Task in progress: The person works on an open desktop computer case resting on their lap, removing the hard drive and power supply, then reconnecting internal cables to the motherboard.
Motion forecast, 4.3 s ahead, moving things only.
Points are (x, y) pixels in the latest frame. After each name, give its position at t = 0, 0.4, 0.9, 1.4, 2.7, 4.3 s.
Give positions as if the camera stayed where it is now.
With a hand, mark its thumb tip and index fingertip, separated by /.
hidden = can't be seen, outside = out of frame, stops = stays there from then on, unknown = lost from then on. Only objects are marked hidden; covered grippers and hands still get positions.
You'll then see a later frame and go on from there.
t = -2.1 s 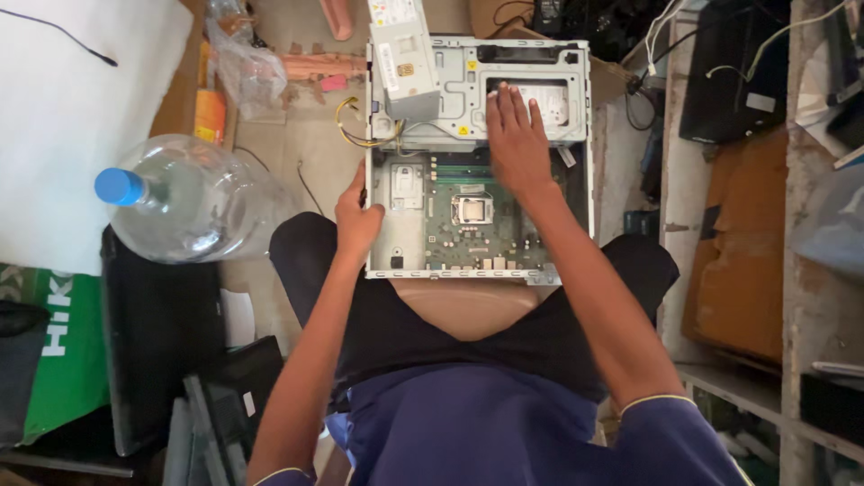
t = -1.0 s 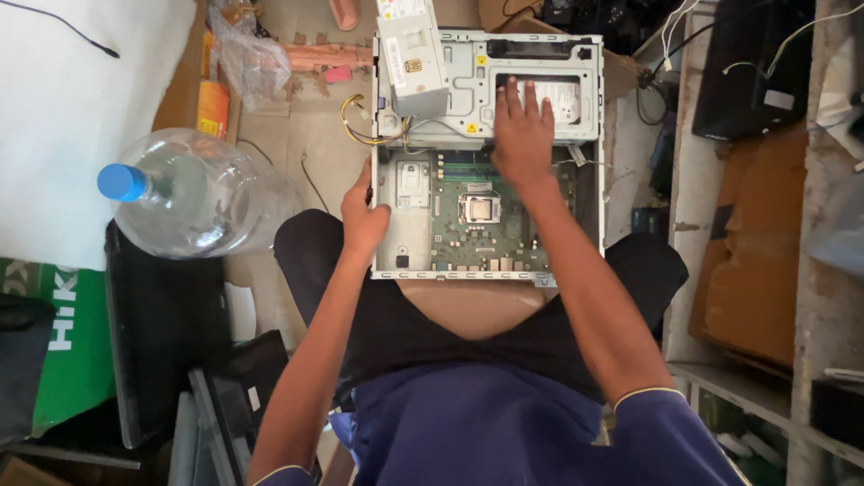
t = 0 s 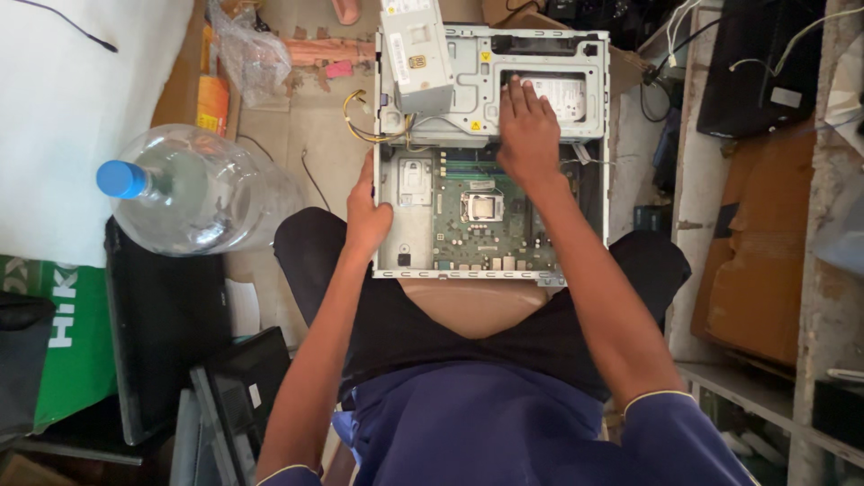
thin grey internal wire: (593, 161) (593, 161) (593, 161) (593, 161) (597, 156) (581, 217)
left hand: (379, 206)/(372, 146) (378, 203)/(371, 145) (379, 204)/(373, 144) (380, 201)/(374, 145) (383, 204)/(374, 140) (488, 238)/(509, 197)
right hand: (515, 135)/(507, 88) (507, 133)/(505, 122) (507, 139)/(506, 117) (467, 147)/(505, 125) (583, 179)/(627, 155) (543, 253)/(551, 256)

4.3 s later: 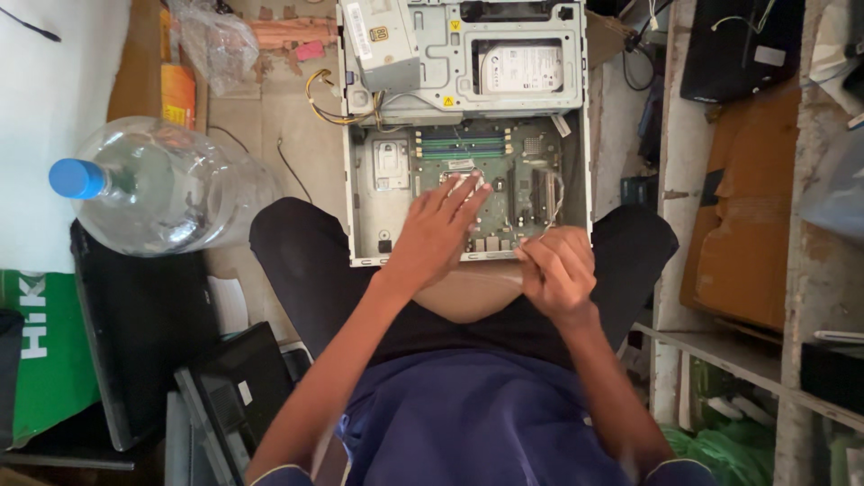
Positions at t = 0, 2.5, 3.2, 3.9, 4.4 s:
thin grey internal wire: (556, 200) hidden (482, 79) stops
right hand: (518, 240)/(527, 243) (628, 149)/(608, 152) (609, 160)/(598, 160) (593, 163)/(587, 154) (586, 158)/(585, 149)

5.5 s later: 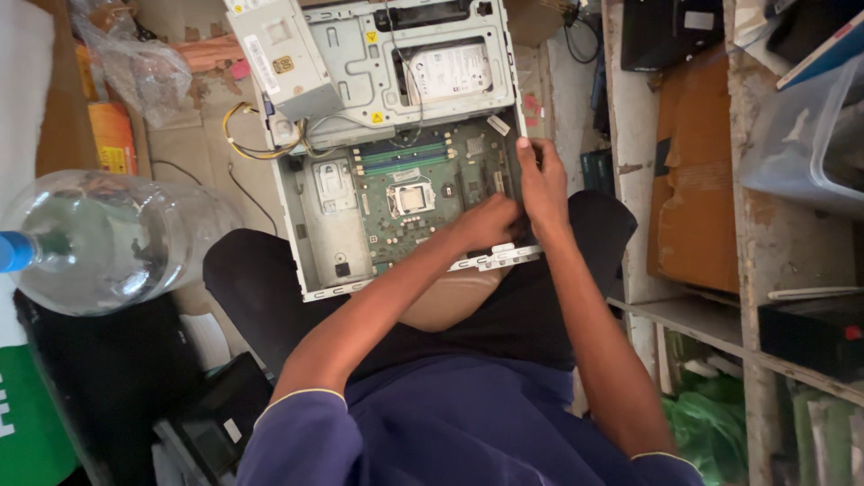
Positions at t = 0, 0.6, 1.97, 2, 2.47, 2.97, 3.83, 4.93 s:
black SATA cable: hidden hidden (512, 192) (512, 192) (511, 183) (496, 182) (457, 70) (446, 72)
left hand: (516, 231)/(517, 224) (521, 237)/(524, 226) (520, 230)/(524, 221) (520, 229)/(523, 220) (515, 223)/(511, 212) (484, 224)/(469, 221) (393, 10)/(397, 6) (382, 19)/(393, 12)
right hand: (524, 142)/(522, 144) (516, 144)/(525, 143) (516, 141)/(524, 139) (516, 141)/(524, 139) (536, 137)/(527, 148) (540, 134)/(528, 143) (532, 140)/(529, 144) (527, 140)/(530, 142)

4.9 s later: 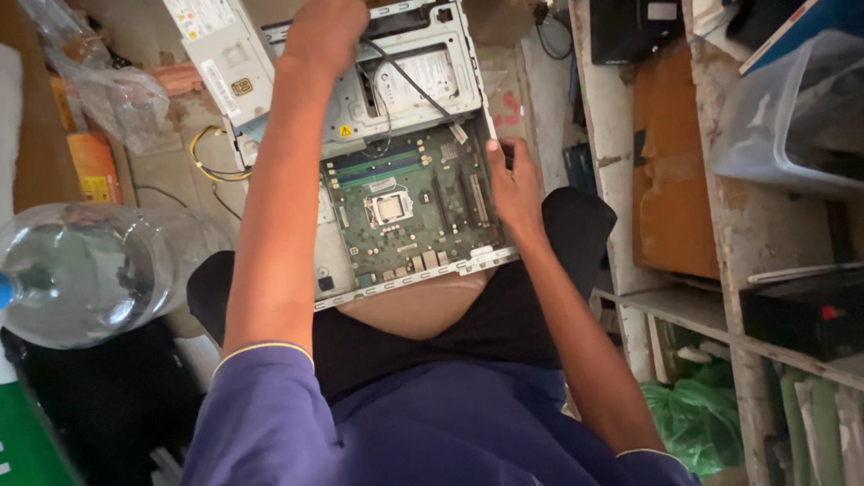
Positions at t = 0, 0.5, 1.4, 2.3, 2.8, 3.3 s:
left hand: (343, 33)/(354, 25) (341, 37)/(350, 30) (468, 225)/(478, 219) (481, 227)/(478, 228) (481, 232)/(478, 227) (510, 171)/(497, 169)

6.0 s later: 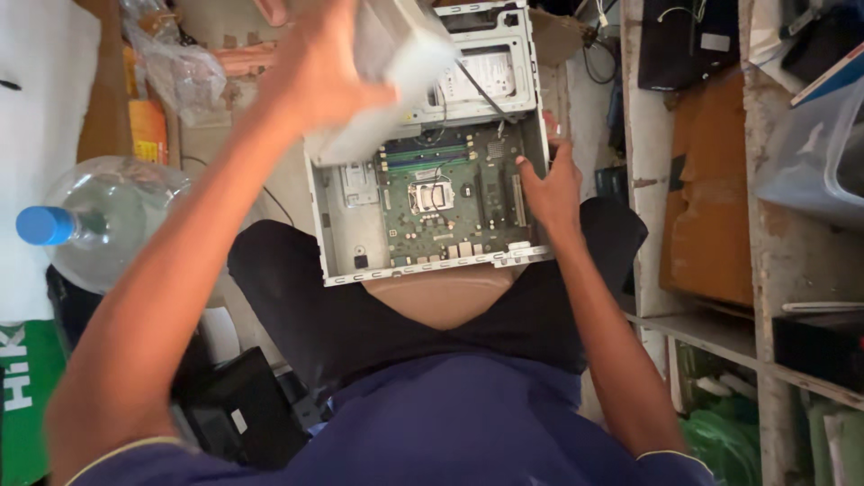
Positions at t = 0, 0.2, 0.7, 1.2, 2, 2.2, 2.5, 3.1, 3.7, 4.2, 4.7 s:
grey power supply unit: (385, 74) (391, 193) (380, 204) (387, 207) (394, 210) (395, 223) (397, 228) (410, 217) stops
left hand: (391, 89)/outside (380, 216)/(423, 175) (365, 235)/(420, 208) (395, 234)/(434, 206) (412, 247)/(434, 186) (409, 256)/(435, 201) (413, 266)/(435, 212) (322, 168)/(306, 178) (351, 223)/(343, 230) (366, 218)/(330, 196) (369, 219)/(330, 196)
right hand: (522, 159)/(546, 142) (524, 158)/(548, 141) (525, 159)/(548, 143) (525, 157)/(549, 140) (527, 157)/(550, 142) (526, 158)/(549, 141) (528, 158)/(550, 142) (530, 199)/(559, 177) (547, 133)/(556, 116) (409, 124)/(409, 149) (402, 129)/(406, 133)

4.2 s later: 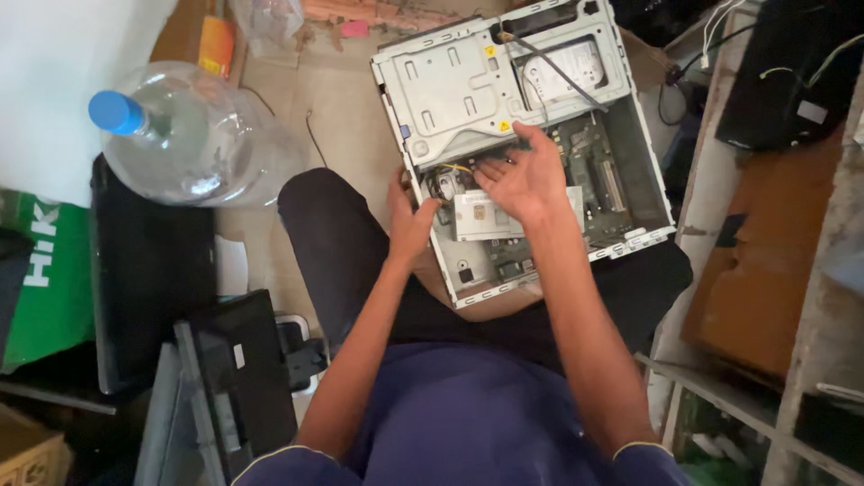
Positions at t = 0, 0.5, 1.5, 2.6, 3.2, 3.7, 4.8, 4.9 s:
open desktop computer case: (517, 149) (518, 148) (517, 151) (514, 153) (517, 152) (514, 147) (500, 155) (504, 160)
left hand: (433, 201)/(403, 168) (435, 201)/(403, 167) (425, 188)/(396, 127) (420, 186)/(387, 129) (424, 189)/(388, 133) (430, 185)/(388, 128) (407, 82)/(407, 34) (446, 105)/(448, 83)
right hand: (518, 125)/(494, 147) (494, 126)/(492, 131) (491, 124)/(482, 131) (484, 118)/(481, 129) (487, 117)/(484, 127) (549, 138)/(532, 140) (587, 210)/(607, 211) (589, 208)/(614, 202)

